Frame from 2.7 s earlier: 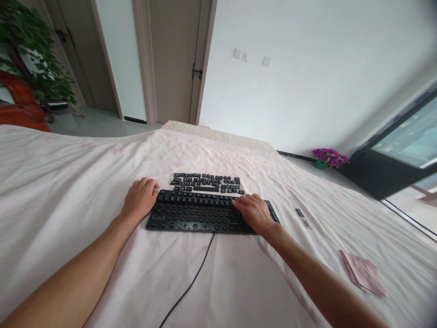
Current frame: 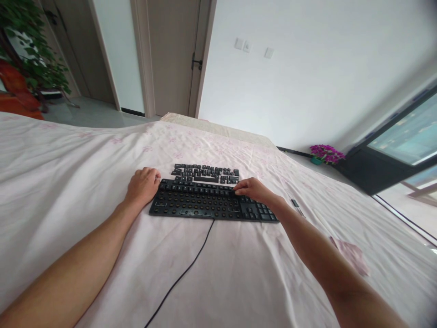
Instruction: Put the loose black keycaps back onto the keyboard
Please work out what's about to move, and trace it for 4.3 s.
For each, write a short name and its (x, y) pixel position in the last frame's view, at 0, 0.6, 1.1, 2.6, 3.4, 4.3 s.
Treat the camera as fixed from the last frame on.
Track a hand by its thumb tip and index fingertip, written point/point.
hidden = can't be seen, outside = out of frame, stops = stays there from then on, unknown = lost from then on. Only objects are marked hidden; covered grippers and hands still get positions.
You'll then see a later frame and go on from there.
right hand: (238, 193)/(234, 191) (237, 194)/(234, 192) (235, 194)/(232, 195) (240, 198)/(231, 194) (268, 190)/(263, 182) (261, 182)/(256, 179)

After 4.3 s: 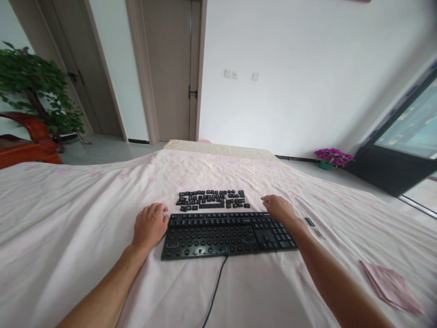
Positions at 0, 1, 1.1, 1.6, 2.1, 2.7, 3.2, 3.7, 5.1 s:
black keycap: (182, 194) (181, 193) (181, 193) (177, 189) (182, 184) (182, 215) hidden hidden hidden
left hand: (165, 214)/(166, 212) (157, 208)/(162, 205) (157, 208)/(162, 205) (157, 208)/(162, 206) (158, 208)/(162, 207) (160, 210)/(164, 208) (164, 211)/(166, 208) stops
right hand: (266, 203)/(262, 199) (183, 191)/(182, 191) (182, 193)/(182, 191) (178, 190)/(177, 188) (180, 186)/(181, 184) (181, 219)/(182, 214) (174, 230)/(172, 228) (168, 229)/(173, 232) (171, 233)/(169, 237)

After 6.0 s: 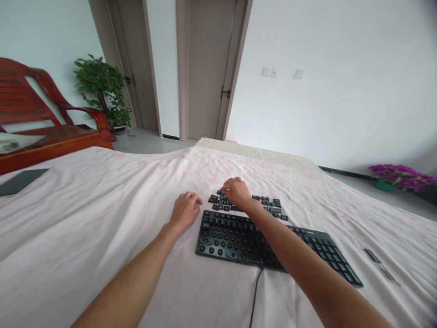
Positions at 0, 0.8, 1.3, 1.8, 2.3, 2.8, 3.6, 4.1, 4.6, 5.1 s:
black keycap: (219, 192) (218, 192) (221, 181) (228, 188) (233, 192) (218, 224) hidden hidden hidden hidden
right hand: (225, 190)/(221, 191) (219, 191)/(218, 192) (221, 183)/(220, 184) (229, 191)/(230, 191) (233, 195)/(235, 197) (220, 227)/(218, 225) (213, 229)/(216, 231) (216, 230)/(215, 233) (222, 227)/(216, 228) (232, 192)/(226, 192)

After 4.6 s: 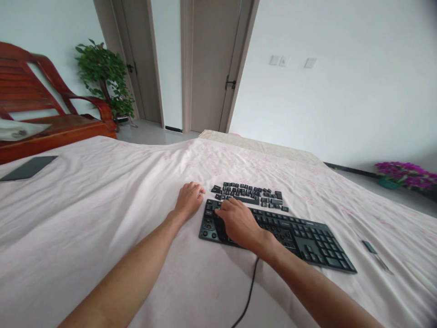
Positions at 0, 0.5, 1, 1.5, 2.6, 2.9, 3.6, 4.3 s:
black keycap: (225, 184) (225, 184) (225, 184) (222, 180) (233, 207) (230, 213) hidden hidden
right hand: (226, 214)/(219, 215) (235, 183)/(230, 183) (228, 182)/(226, 183) (223, 182)/(221, 179) (232, 209)/(233, 207) (232, 213)/(231, 213) (222, 216)/(221, 219) (225, 216)/(218, 220)

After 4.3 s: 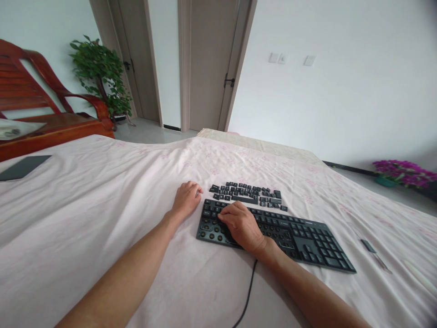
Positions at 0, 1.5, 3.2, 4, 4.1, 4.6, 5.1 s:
right hand: (223, 217)/(216, 221) (231, 181)/(230, 183) unknown

